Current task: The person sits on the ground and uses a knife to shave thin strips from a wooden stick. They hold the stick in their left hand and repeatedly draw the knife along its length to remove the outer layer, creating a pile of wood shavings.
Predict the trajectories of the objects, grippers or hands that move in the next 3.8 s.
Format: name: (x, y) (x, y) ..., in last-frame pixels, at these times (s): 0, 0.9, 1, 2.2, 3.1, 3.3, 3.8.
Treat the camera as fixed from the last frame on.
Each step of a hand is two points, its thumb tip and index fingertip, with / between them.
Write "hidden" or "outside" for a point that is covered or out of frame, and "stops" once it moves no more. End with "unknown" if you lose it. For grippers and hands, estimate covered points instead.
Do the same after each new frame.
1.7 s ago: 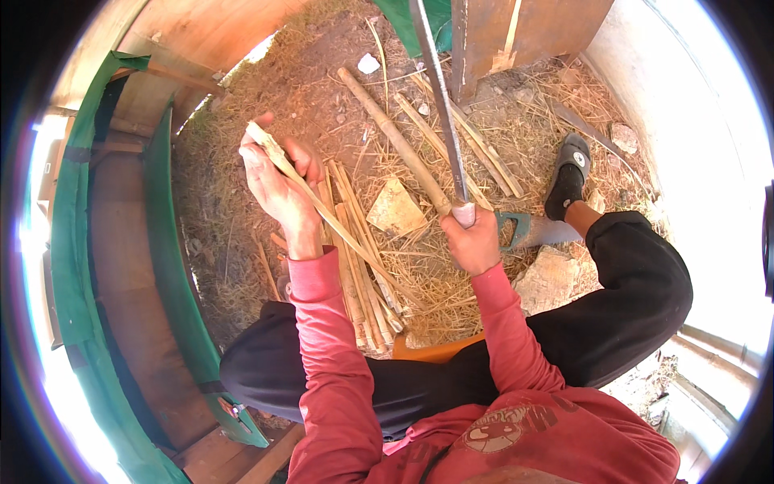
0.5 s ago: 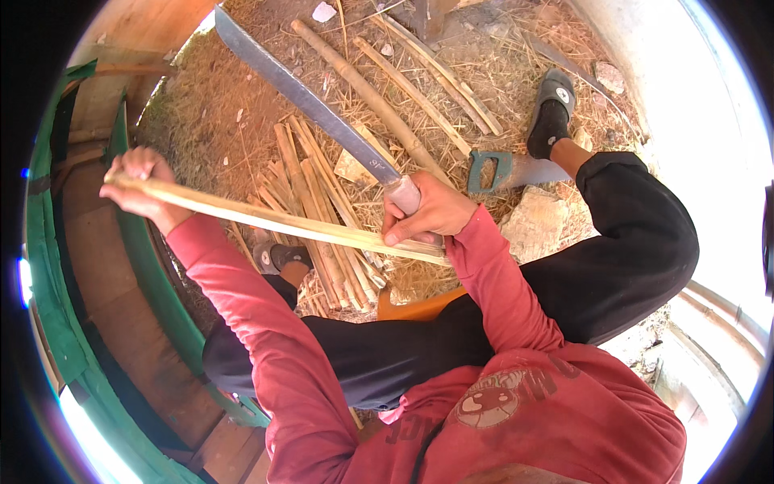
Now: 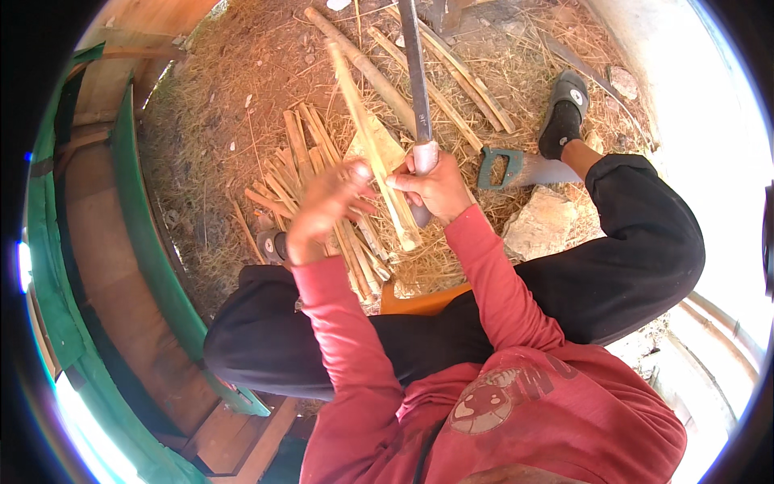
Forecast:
long machete knife: (417, 91) (396, 87) (349, 103) (391, 145) (381, 150) (386, 155) (393, 154)
split bamboo stick: (370, 145) (384, 115) (345, 122) (264, 155) (257, 160) (257, 164) (263, 166)
left hand: (372, 168)/(362, 166) (322, 147)/(327, 132) (268, 70)/(308, 67) (177, 142)/(205, 140) (181, 151)/(204, 155) (176, 160)/(198, 160) (183, 165)/(205, 168)
right hand: (391, 180)/(409, 172) (386, 200)/(399, 185) (378, 216)/(392, 200) (403, 195)/(422, 195) (409, 192)/(423, 196) (412, 193)/(425, 200) (416, 181)/(424, 191)

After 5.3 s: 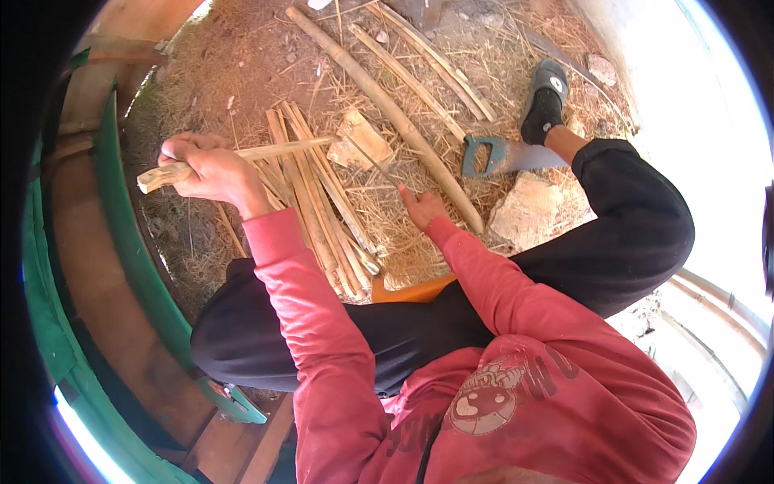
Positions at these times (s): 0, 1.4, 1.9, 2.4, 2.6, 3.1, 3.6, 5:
long machete knife: (374, 163) (377, 165) (474, 70) (611, 51) (547, 15) (484, 39) (383, 161) (356, 129)
split bamboo stick: (239, 156) (231, 181) (362, 173) (433, 119) (436, 125) (230, 93) (255, 140) (253, 155)
left hand: (170, 136)/(192, 144) (146, 191)/(162, 193) (267, 227)/(283, 213) (310, 145)/(303, 183) (463, 67)/(461, 45) (68, 146)/(127, 130) (163, 135)/(202, 152) (171, 154)/(217, 164)
right hand: (402, 185)/(417, 202) (398, 191)/(415, 204) (422, 118)/(427, 126) (513, 77)/(497, 73) (464, 96)/(455, 93) (431, 119)/(431, 125) (406, 212)/(417, 208) (395, 202)/(404, 203)

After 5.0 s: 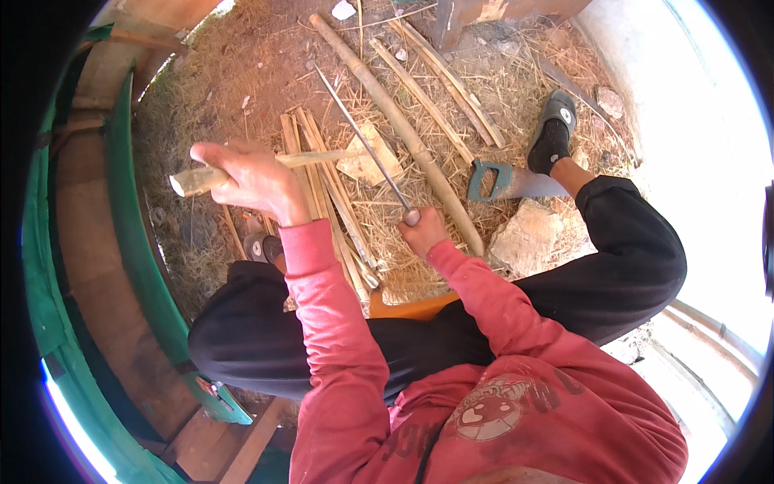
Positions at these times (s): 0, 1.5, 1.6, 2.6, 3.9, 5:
long machete knife: (369, 148) (386, 188) (385, 184) (373, 159) (389, 179) (458, 75)
split bamboo stick: (273, 163) (258, 186) (258, 184) (261, 178) (262, 180) hidden
left hand: (193, 150)/(237, 167) (174, 177)/(214, 200) (175, 181)/(214, 203) (189, 165)/(225, 182) (193, 172)/(229, 191) (320, 118)/(304, 107)
right hand: (400, 222)/(409, 223) (410, 226)/(419, 229) (409, 225)/(418, 228) (404, 217)/(411, 213) (406, 206)/(420, 213) (473, 134)/(465, 160)

